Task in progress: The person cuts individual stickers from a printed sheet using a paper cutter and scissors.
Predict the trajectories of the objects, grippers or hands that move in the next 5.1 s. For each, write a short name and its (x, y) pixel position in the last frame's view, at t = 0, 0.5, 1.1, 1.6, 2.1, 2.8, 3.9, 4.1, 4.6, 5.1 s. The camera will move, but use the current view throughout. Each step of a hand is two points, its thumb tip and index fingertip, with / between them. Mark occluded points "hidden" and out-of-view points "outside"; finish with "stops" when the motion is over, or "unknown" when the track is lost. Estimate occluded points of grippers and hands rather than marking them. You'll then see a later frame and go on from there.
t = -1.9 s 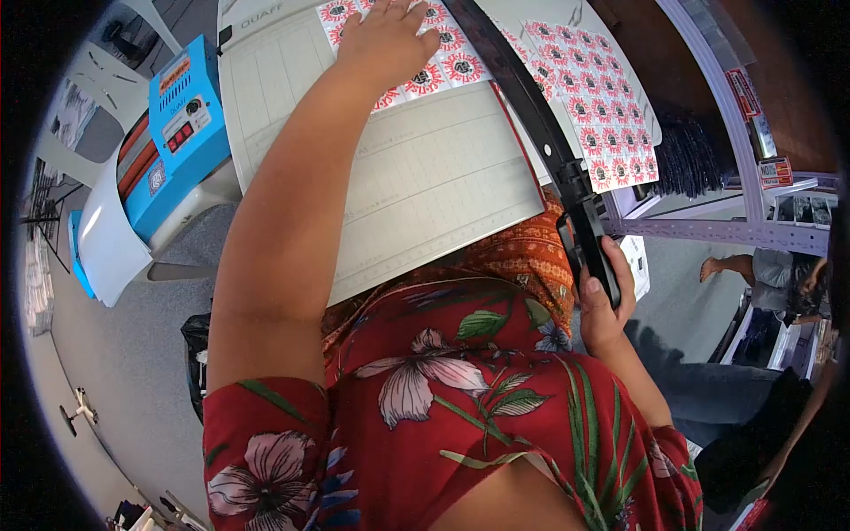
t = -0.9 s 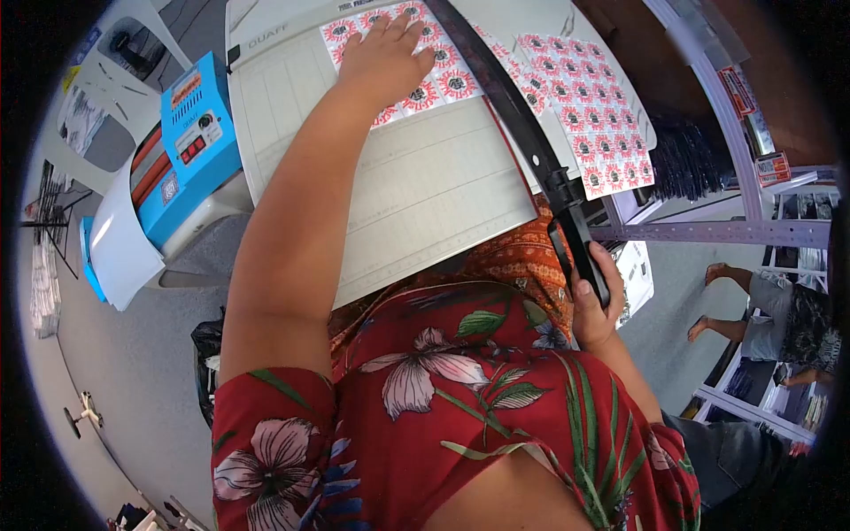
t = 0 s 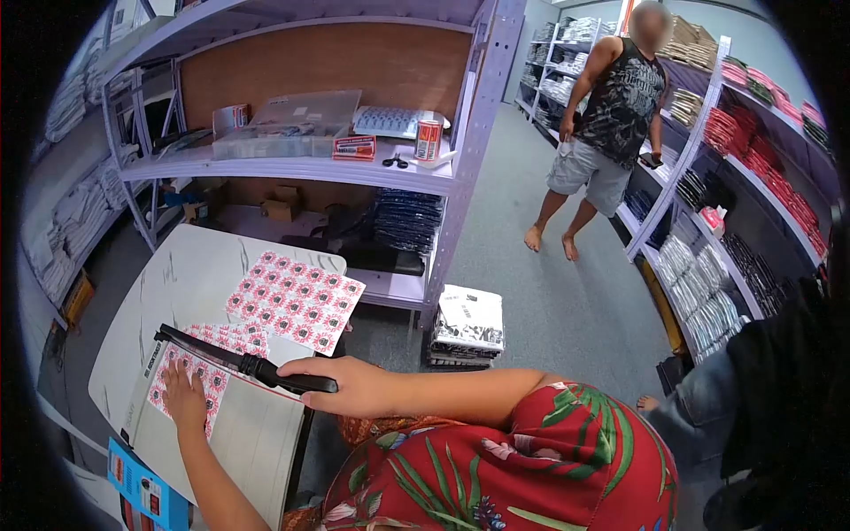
black paper cutter blade arm: (247, 364) (246, 366) (191, 356) (233, 316) stops
small sheet of red and black stickers: (189, 387) (186, 390) (189, 391) (190, 395) (202, 382) (196, 387) (197, 372) stops
right hand: (306, 402)/(282, 372) (305, 404)/(282, 376) (273, 357)/(245, 316) (257, 365)/(248, 358) (262, 367)/(254, 353) (262, 355)/(251, 347) (257, 361)/(245, 357) stops

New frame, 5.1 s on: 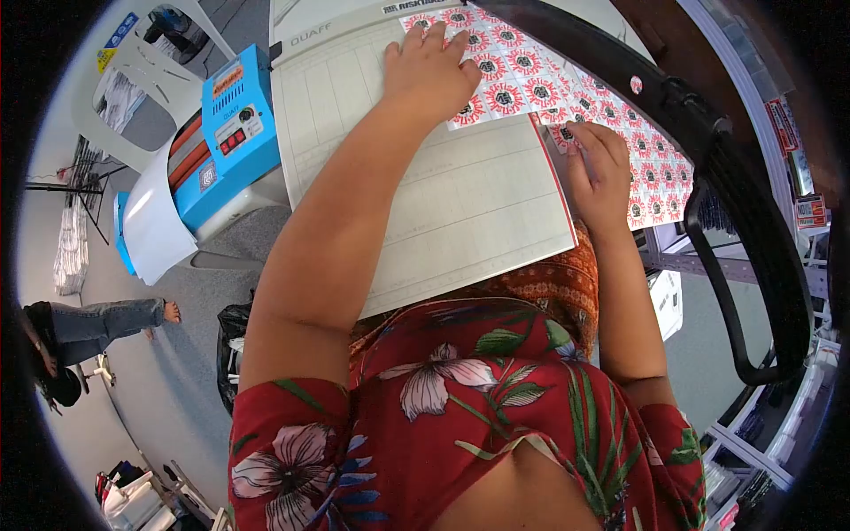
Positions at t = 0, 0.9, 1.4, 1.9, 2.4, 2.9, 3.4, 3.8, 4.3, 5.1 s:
black paper cutter blade arm: (672, 105) (682, 119) (613, 169) (598, 183) (595, 184) (594, 182) (589, 193) (587, 200) stops

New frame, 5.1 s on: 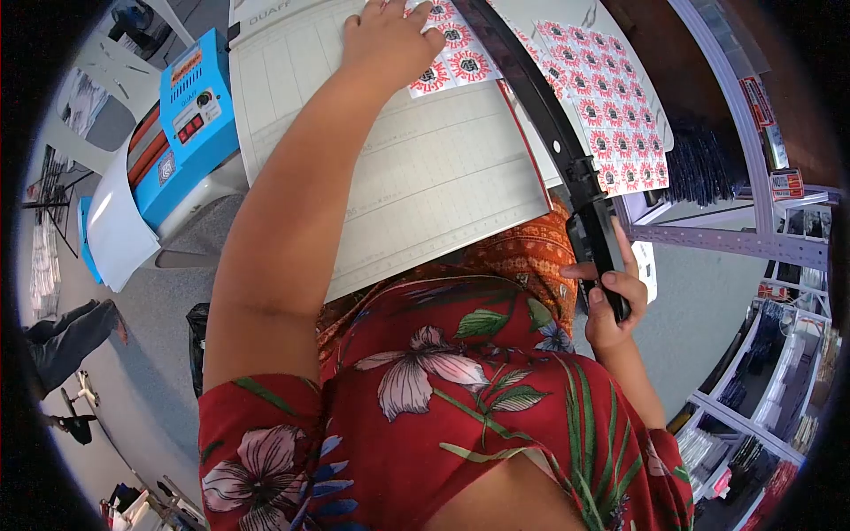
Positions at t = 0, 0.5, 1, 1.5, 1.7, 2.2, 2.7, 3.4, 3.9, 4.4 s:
black paper cutter blade arm: (571, 162) (570, 164) (567, 166) (567, 169) (659, 143) (619, 123) stops
small sheet of red and black stickers: (436, 40) (435, 39) (435, 38) (434, 37) (432, 36) (425, 38) (428, 38) (427, 36) (422, 32) (297, 127)
right hand: (599, 286)/(602, 276) (595, 288)/(597, 273) (594, 283)/(596, 273) (588, 283)/(595, 277) (671, 328)/(689, 290) (694, 244)/(665, 203) (625, 203)/(603, 184) (595, 178)/(579, 165) (745, 189)/(750, 181) (734, 112)/(739, 103)

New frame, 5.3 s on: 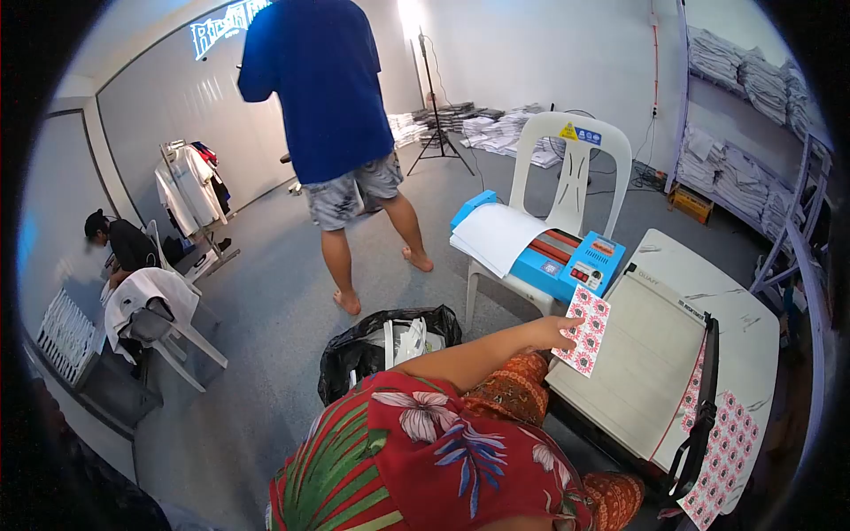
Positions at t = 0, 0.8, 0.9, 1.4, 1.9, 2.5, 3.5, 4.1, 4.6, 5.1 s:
small sheet of red and black stickers: (582, 331) (590, 330) (596, 331) (607, 350) (609, 352) (610, 355) (608, 355) (606, 350) stops
black-handled scissors: hidden hidden hidden (605, 440) (609, 432) (610, 435) (608, 438) (614, 424) (614, 428) (623, 420)
left hand: (573, 349)/(584, 322) (570, 355)/(586, 333) (579, 355)/(596, 327) (580, 390)/(603, 350) (581, 392)/(608, 355) (582, 396)/(611, 355) (580, 403)/(606, 356) (583, 392)/(604, 348) (581, 396)/(598, 349) (589, 388)/(604, 343)
right hand: (711, 446)/(727, 429) outside outside/(614, 526) (560, 468)/(572, 461) (563, 462)/(575, 453) (562, 466)/(576, 453) (558, 468)/(574, 458) (569, 452)/(582, 447) (567, 455)/(579, 455) (572, 449)/(586, 445)

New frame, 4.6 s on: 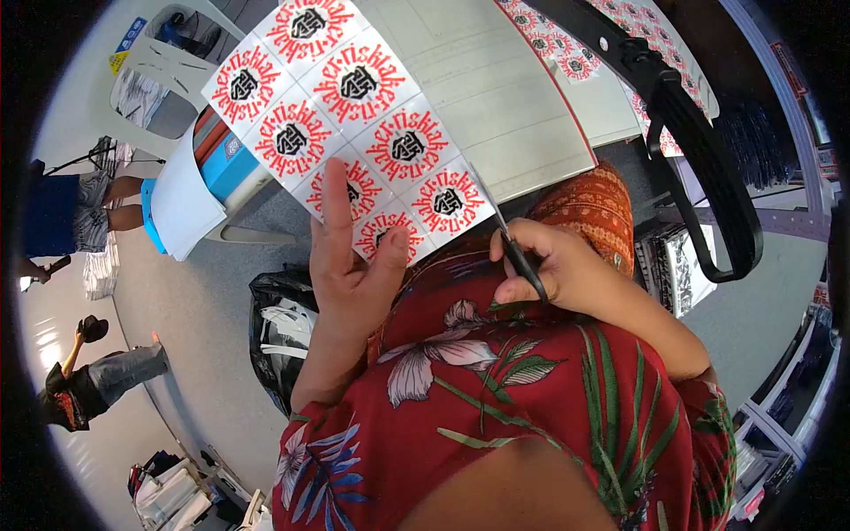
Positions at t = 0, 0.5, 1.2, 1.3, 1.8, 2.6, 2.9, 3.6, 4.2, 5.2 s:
small sheet of red and black stickers: (348, 139) (350, 127) (376, 121) (384, 121) (406, 117) stops
black-handled scissors: (503, 228) (497, 206) (508, 201) (511, 201) (496, 238) (489, 227) (473, 211) hidden hidden hidden
left hand: (401, 230)/(326, 164) (395, 201)/(331, 139) (388, 173)/(363, 122) (387, 173)/(373, 128) (448, 197)/(455, 183) (293, 373)/(290, 371) (178, 356)/(182, 346) unknown
right hand: (493, 302)/(504, 263) (488, 276)/(494, 237) (494, 254)/(516, 226) (500, 254)/(520, 225) (503, 306)/(510, 260) (495, 253)/(496, 236) (477, 226)/(482, 214) (462, 222)/(467, 212) (468, 228)/(468, 221) (464, 216)/(464, 213)

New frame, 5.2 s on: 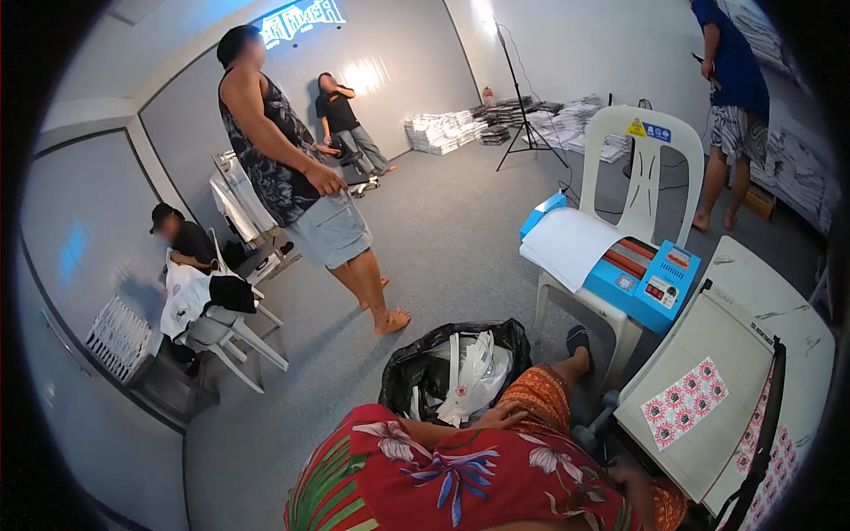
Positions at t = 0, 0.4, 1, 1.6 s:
right hand: (608, 469)/(609, 468) (587, 461)/(585, 462) (589, 472)/(585, 471) (588, 468)/(585, 459)

